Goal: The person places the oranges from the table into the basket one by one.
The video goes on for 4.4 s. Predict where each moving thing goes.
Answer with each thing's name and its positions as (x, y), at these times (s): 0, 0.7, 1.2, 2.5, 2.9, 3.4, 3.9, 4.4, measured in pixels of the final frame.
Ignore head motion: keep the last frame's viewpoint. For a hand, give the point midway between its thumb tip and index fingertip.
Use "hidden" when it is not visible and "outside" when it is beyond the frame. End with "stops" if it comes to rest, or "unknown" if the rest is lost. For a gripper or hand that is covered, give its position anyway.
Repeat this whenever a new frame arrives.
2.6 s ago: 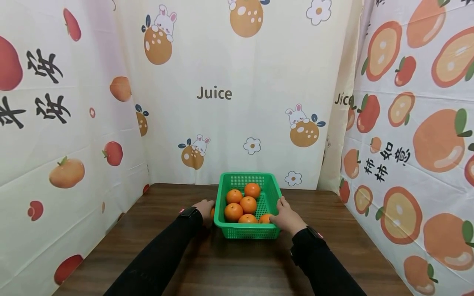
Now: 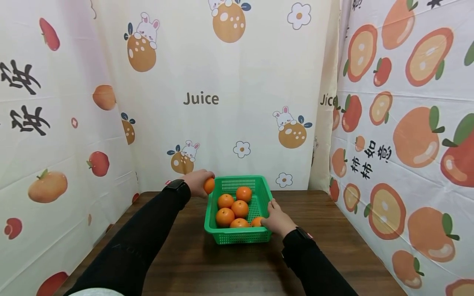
orange mandarin: (210, 185) (214, 187) (218, 189) (225, 194) (220, 195) (224, 196) (231, 195) (235, 195)
left hand: (211, 190) (216, 191) (222, 193) (229, 196) (224, 197) (228, 199) (235, 198) (238, 198)

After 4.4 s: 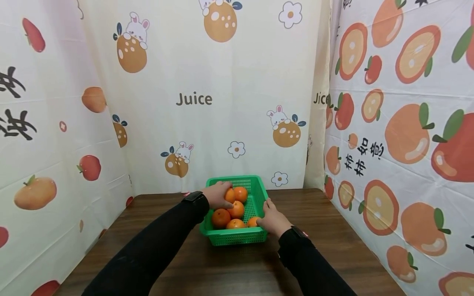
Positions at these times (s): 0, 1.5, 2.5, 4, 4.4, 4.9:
orange mandarin: (230, 196) (249, 199) (254, 205) (251, 211) (250, 212) (245, 213)
left hand: (233, 198) (250, 203) (254, 209) (250, 212) (250, 212) (245, 211)

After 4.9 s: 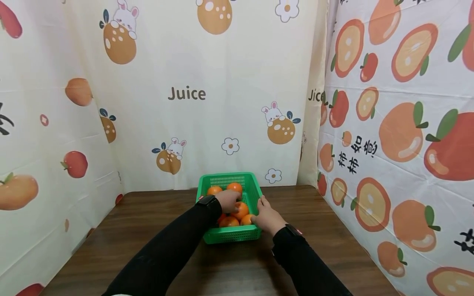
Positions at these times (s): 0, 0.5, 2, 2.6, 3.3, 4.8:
left hand: (240, 209) (236, 204) (218, 207) (215, 208) (210, 210) (209, 211)

